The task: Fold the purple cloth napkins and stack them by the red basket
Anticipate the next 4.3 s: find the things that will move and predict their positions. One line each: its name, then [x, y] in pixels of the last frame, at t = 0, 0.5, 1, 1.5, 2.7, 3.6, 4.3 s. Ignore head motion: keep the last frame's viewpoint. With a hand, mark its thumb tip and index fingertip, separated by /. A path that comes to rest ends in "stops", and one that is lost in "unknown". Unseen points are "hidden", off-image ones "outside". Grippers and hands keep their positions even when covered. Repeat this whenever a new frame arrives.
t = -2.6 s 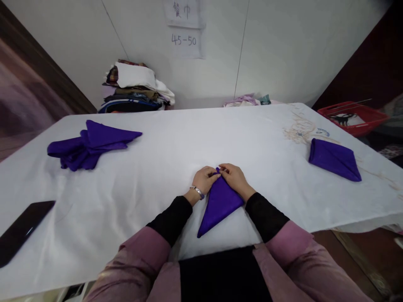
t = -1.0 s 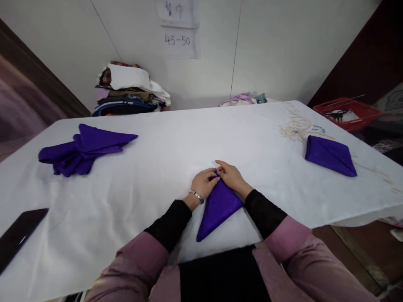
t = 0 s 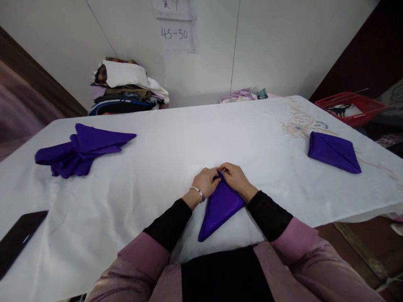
purple triangular cloth napkin: [221, 205] [219, 202] [218, 199] [216, 199] [213, 198] [217, 197] [218, 196]
left hand: [218, 179]/[220, 179] [219, 171]/[220, 171] [219, 170]/[219, 171] [218, 169]/[218, 168] [219, 166]/[217, 169] [219, 166]/[216, 167] [219, 163]/[218, 163]
right hand: [225, 173]/[218, 171] [225, 173]/[219, 171] [223, 175]/[219, 173] [221, 175]/[216, 174] [216, 192]/[215, 177] [226, 188]/[225, 175] [224, 187]/[225, 182]

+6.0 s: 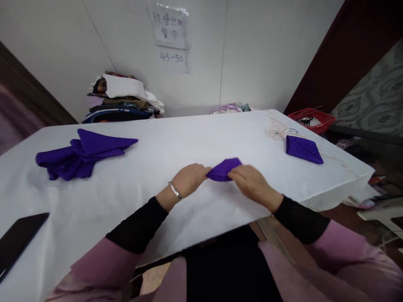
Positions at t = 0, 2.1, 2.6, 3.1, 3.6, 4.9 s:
purple triangular cloth napkin: [224, 170] [216, 198] [214, 199] stops
left hand: [207, 176]/[210, 173] [193, 197]/[190, 200] [191, 195]/[193, 192] [190, 196]/[189, 190] [187, 195]/[184, 192] [197, 197]/[199, 192]
right hand: [234, 179]/[226, 178] [234, 186]/[228, 181] [233, 182]/[227, 181] [207, 197]/[201, 192] [204, 204]/[196, 196] [209, 194]/[208, 194]

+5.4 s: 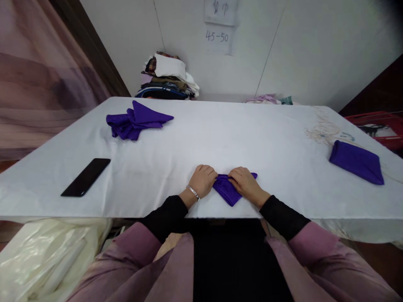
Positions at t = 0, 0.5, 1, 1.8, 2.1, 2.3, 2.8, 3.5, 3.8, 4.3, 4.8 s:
right hand: [228, 179]/[227, 179] [243, 178]/[239, 175] [256, 175]/[251, 171] [257, 178]/[255, 179] [257, 177]/[256, 177] [256, 176]/[254, 175] [255, 177]/[254, 178] [251, 174]/[254, 173] [250, 171]/[249, 171] [241, 174]/[238, 172] [240, 173]/[240, 175]

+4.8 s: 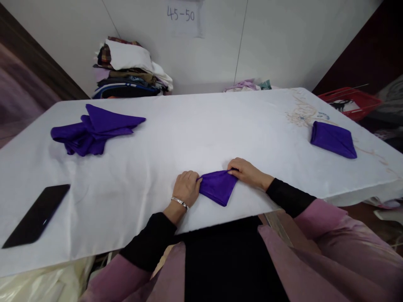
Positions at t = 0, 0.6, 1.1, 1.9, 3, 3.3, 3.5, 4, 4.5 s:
left hand: [200, 178]/[199, 182] [198, 178]/[200, 178] [198, 179]/[200, 179] [222, 196]/[216, 173] [222, 198]/[214, 174] [223, 199]/[214, 175] [217, 201]/[208, 177] [202, 201]/[194, 178] [223, 197]/[211, 172]
right hand: [229, 172]/[229, 174] [229, 170]/[226, 169] [213, 197]/[208, 179] [215, 193]/[209, 177] [221, 206]/[214, 182] [222, 206]/[213, 186] unknown

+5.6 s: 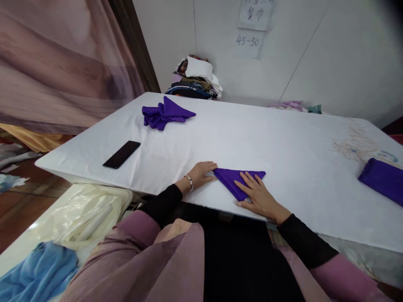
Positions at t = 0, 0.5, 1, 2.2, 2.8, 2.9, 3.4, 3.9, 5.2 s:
purple triangular cloth napkin: [238, 181] [239, 181] [239, 181] [239, 180] [239, 180] [239, 180] [239, 179] [235, 177] [248, 181]
left hand: [217, 178]/[219, 167] [216, 171]/[219, 171] [217, 173]/[225, 167] [238, 192]/[238, 174] [237, 192]/[239, 174] [237, 192]/[239, 174] [237, 192]/[239, 173] [231, 186]/[237, 172] [252, 175]/[243, 175]
right hand: [237, 204]/[234, 182] [237, 204]/[235, 181] [237, 205]/[234, 181] [273, 174]/[268, 169] [266, 173]/[262, 174] [266, 172]/[263, 175] [260, 173]/[259, 177] [240, 174]/[240, 168] [270, 167]/[274, 150]

